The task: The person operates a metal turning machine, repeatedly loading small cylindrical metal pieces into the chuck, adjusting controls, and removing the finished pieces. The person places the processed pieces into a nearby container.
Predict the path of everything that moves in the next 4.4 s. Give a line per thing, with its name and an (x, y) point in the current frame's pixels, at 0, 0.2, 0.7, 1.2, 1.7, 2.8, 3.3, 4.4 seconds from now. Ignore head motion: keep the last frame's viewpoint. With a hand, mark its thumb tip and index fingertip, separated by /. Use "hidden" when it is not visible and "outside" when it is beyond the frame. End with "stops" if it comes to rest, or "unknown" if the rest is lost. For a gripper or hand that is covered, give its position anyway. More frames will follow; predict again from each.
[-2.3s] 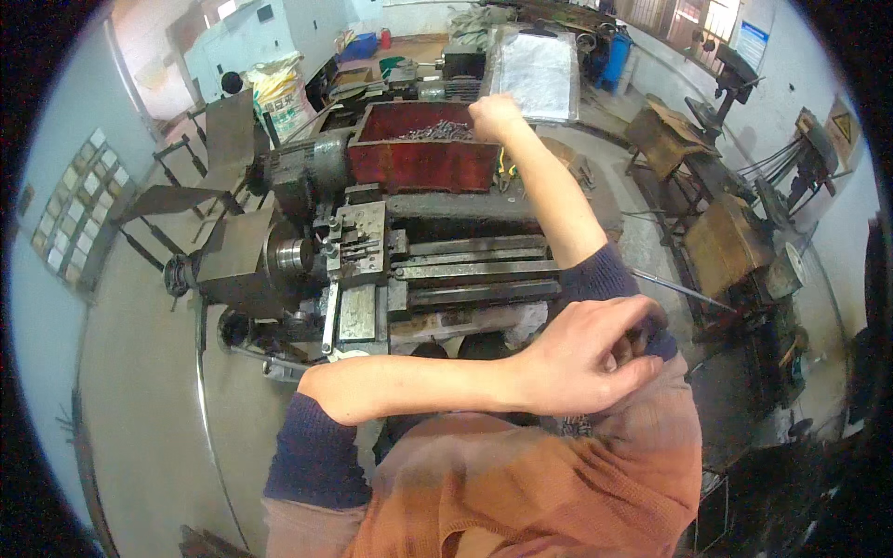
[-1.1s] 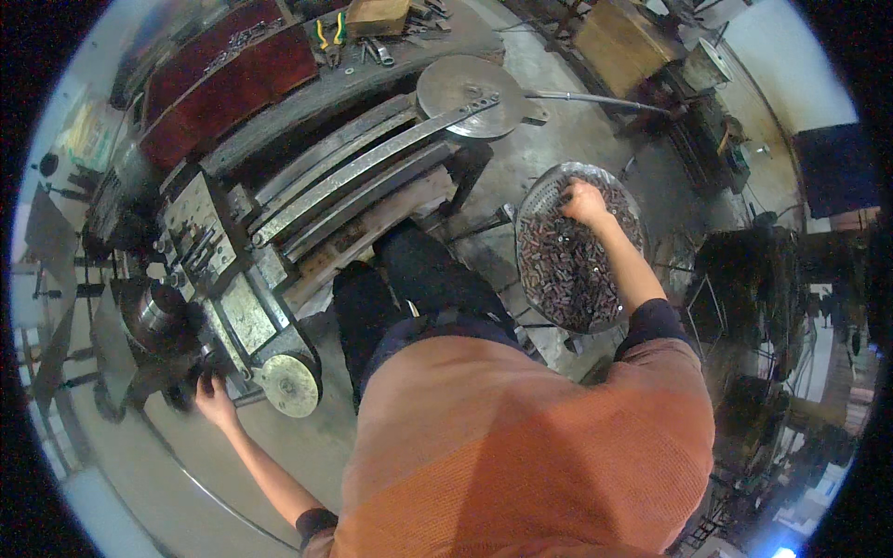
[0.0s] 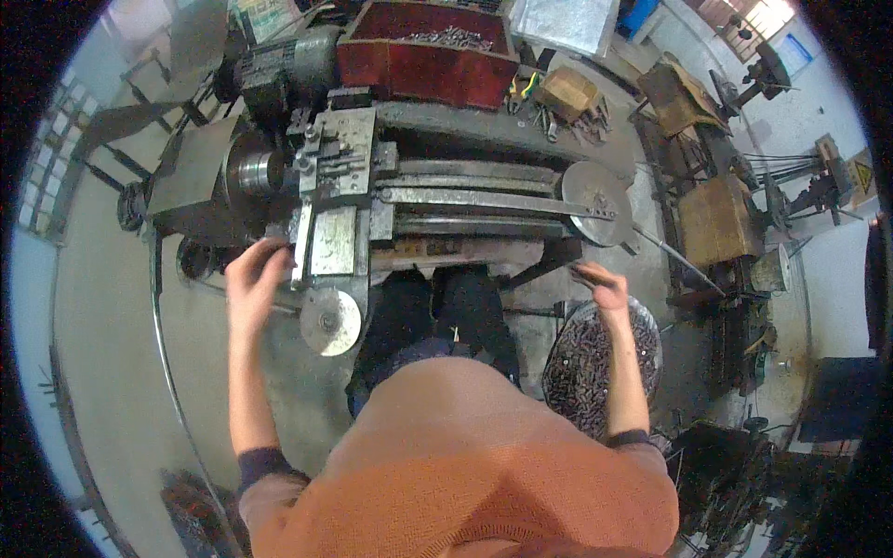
small cylindrical metal piece: (576, 269) (463, 246) (405, 237) (300, 172) stops
long steel chuck lever: (162, 356) (162, 356) (162, 356) (162, 356) (172, 362) (129, 347) (136, 351) (136, 351)
left hand: (280, 255)/(283, 245) (428, 244)/(426, 256) (410, 238)/(403, 250) (168, 285)/(163, 269) (188, 385)/(181, 391) (131, 359)/(130, 357) (219, 308)/(210, 309) (219, 312)/(212, 311)
right hand: (590, 286)/(580, 267) (513, 283)/(476, 253) (442, 274)/(417, 255) (316, 174)/(305, 168) (312, 171)/(304, 167) (312, 176)/(305, 170) (406, 174)/(388, 149) (663, 256)/(669, 241)

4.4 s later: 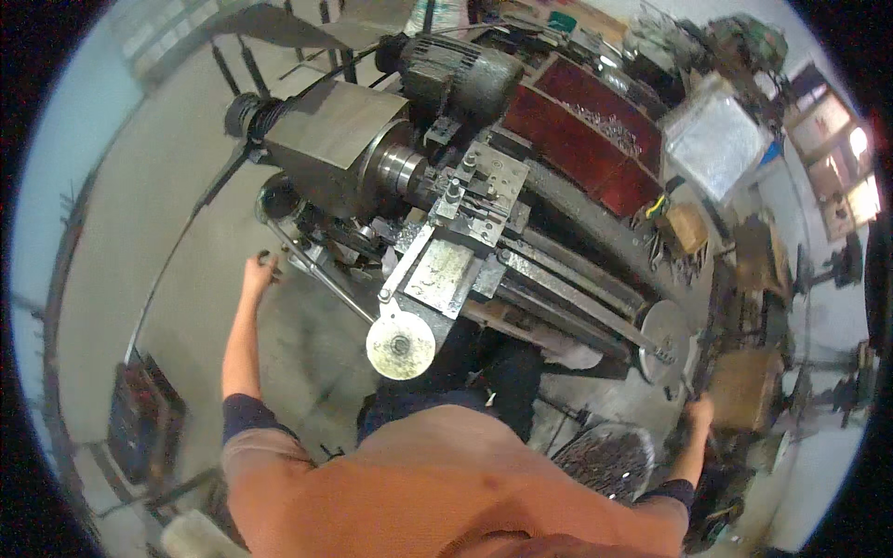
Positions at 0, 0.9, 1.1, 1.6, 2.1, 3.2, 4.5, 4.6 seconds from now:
steel lever with pale disc: (321, 276) (334, 286) (334, 283) (324, 278) (305, 339) (295, 328) stops
steel lever with large grey disc: (696, 409) (658, 445) (657, 444) (672, 435) (668, 440) (704, 400) (708, 410) (708, 410)
left hand: (276, 259)/(269, 253) (294, 226)/(292, 227) (296, 223)/(294, 223) (284, 225)/(286, 228) (246, 319)/(249, 320) (232, 282)/(218, 276) (161, 251)/(155, 250) (166, 281)/(161, 285)
right hand: (689, 404)/(700, 393) (648, 462)/(654, 469) (644, 464)/(651, 470) (665, 440)/(673, 445) (659, 450)/(664, 459) (701, 398)/(709, 398) (438, 178)/(435, 170) (425, 177)/(429, 174)

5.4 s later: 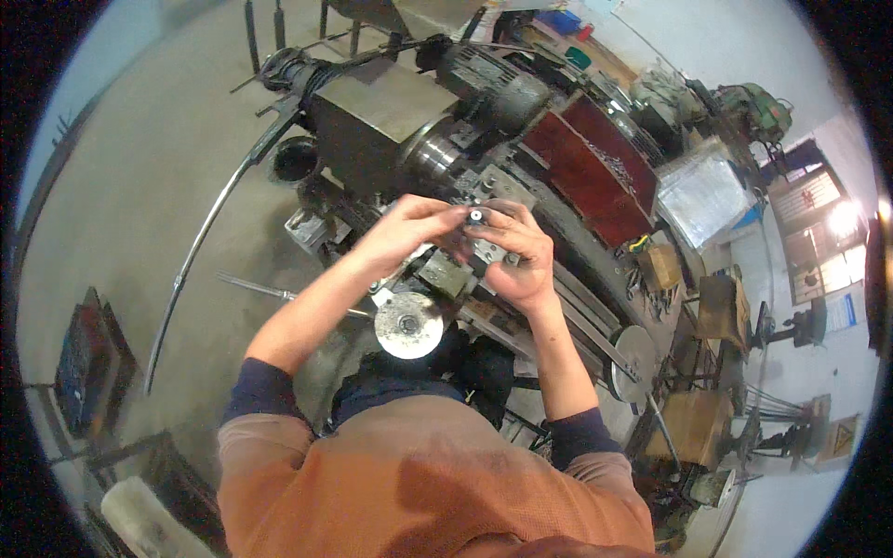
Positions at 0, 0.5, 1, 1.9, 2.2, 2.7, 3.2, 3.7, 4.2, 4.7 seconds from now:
small cylindrical metal piece: (476, 216) (465, 216) (461, 173) (459, 175) (465, 170) (465, 170) hidden hidden hidden hidden
long steel chuck lever: (205, 226) (205, 226) (205, 226) (176, 174) (194, 179) stops
steel lever with pale disc: (286, 294) (286, 294) (286, 294) (286, 294) (286, 294) (286, 294) (291, 302) (297, 298) (303, 298) (339, 259)
steel lever with large grey disc: (664, 432) (664, 432) (664, 432) (664, 432) (664, 432) (664, 432) (647, 440) (621, 442) (635, 440) (620, 448)
left hand: (457, 211)/(464, 228) (468, 229)/(457, 241) (221, 193)/(213, 181) (162, 190)/(161, 186) (266, 204)/(262, 194) (280, 218)/(279, 212) (212, 274)/(215, 274) (216, 259)/(217, 254) (240, 257)/(244, 262) (303, 201)/(306, 204)
right hand: (493, 258)/(475, 231) (482, 261)/(467, 242) (469, 186)/(463, 179) (468, 183)/(464, 177) (545, 214)/(541, 192) (653, 393)/(660, 384) (638, 435)/(643, 436) (610, 449)/(614, 451) (627, 445)/(631, 449) (610, 454)/(615, 460)

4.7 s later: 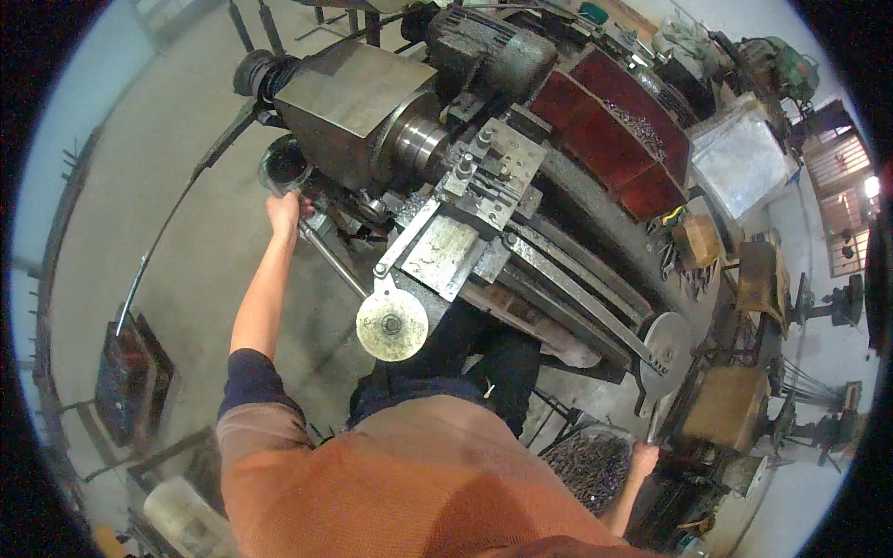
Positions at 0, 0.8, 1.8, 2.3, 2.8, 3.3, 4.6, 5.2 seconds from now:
small cylindrical metal piece: hidden hidden hidden hidden (454, 158) hidden (549, 362) (549, 359)
long steel chuck lever: (170, 216) (170, 216) (170, 216) (170, 216) (171, 198) (205, 226) (200, 240) (200, 240)
steel lever with large grey disc: (650, 438) (682, 436) stops
left hand: (295, 194)/(300, 196) (288, 192)/(292, 198) (312, 225)/(298, 226) (301, 223)/(296, 224) (183, 197)/(174, 190) (202, 260)/(192, 275) (540, 365)/(549, 352) (538, 363)/(545, 350)
right hand: (640, 442)/(646, 448) (674, 418)/(683, 421) (629, 408)/(635, 399) (640, 386)/(646, 372) (464, 172)/(460, 153) (440, 165)/(448, 154) (558, 411)/(540, 372) (559, 414)/(540, 370)

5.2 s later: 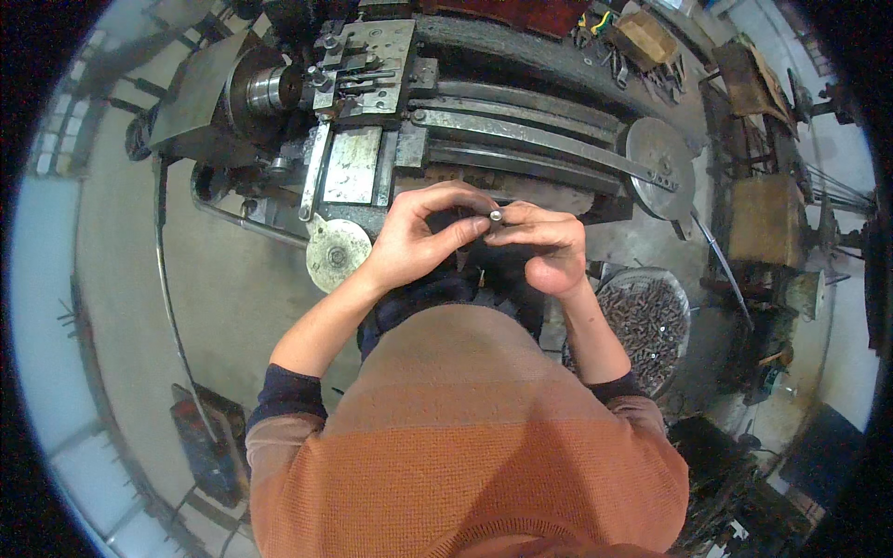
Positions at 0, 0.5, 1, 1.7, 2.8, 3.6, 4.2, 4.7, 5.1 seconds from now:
small cylindrical metal piece: (495, 216) (496, 187) hidden hidden hidden hidden hidden hidden hidden
small cylindrical metal piece: hidden hidden hidden hidden (531, 203) (433, 149) (364, 64) (397, 58) (387, 66)
long steel chuck lever: (166, 300) (166, 300) (166, 300) (166, 300) (166, 300) (166, 300) (164, 299) (136, 294) (129, 269)
left hand: (484, 226)/(488, 209) (455, 222)/(459, 202) (327, 212)/(328, 200) (272, 189)/(264, 181) (312, 170)/(310, 157) (325, 198)/(334, 195) (178, 313)/(172, 314) (144, 310)/(141, 307) (152, 258)/(146, 254)
right hand: (528, 277)/(496, 234) (514, 243)/(497, 202) (528, 43)/outside (669, 300)/(673, 290) (564, 249)/(549, 212) (387, 196)/(353, 184) (324, 90)/(323, 80) stops

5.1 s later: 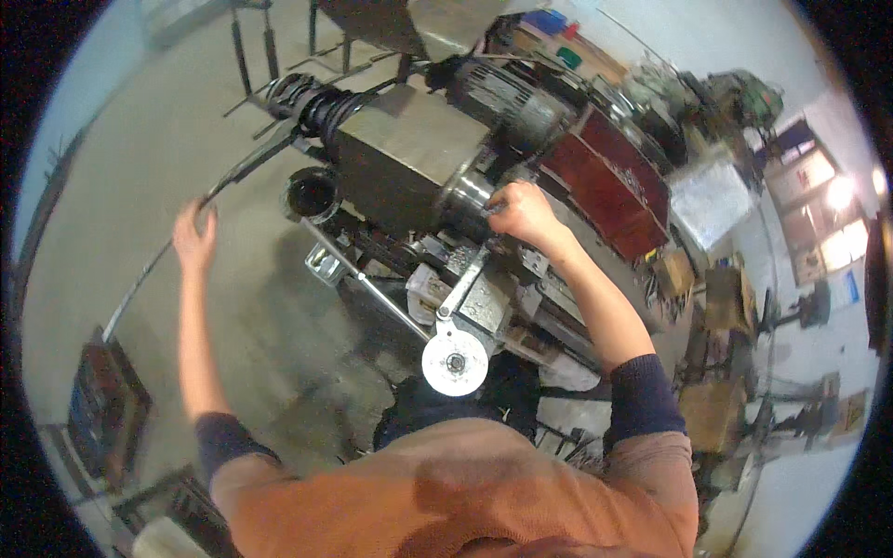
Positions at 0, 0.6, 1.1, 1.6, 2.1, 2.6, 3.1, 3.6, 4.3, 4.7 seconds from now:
small cylindrical metal piece: (493, 209) (471, 207) stops
long steel chuck lever: (195, 209) (195, 231) stops
steel lever with pale disc: (366, 280) (366, 280) (374, 300) (374, 300) (364, 293) (333, 351) (333, 346) (312, 358) stops
steel lever with large grey disc: (673, 433) (673, 433) (654, 435) (646, 445) (658, 447) (654, 444) (649, 441) (677, 434) (684, 424) (684, 424)
left hand: (206, 216)/(201, 206) (299, 260)/(293, 254) (326, 227)/(322, 230) (323, 227)/(319, 227) (313, 221)/(313, 225) (245, 321)/(241, 318) (247, 311)/(240, 305) (225, 316)/(220, 320) (314, 262)/(309, 258) (258, 222)/(252, 212)
right hand: (499, 221)/(497, 210) (665, 386)/(669, 375) (649, 447)/(653, 450) (637, 453)/(642, 459) (649, 441)/(656, 447) (644, 446)/(647, 455) (636, 451)/(640, 459) (666, 430)/(673, 432) (655, 418)/(664, 413) (611, 266)/(614, 242)

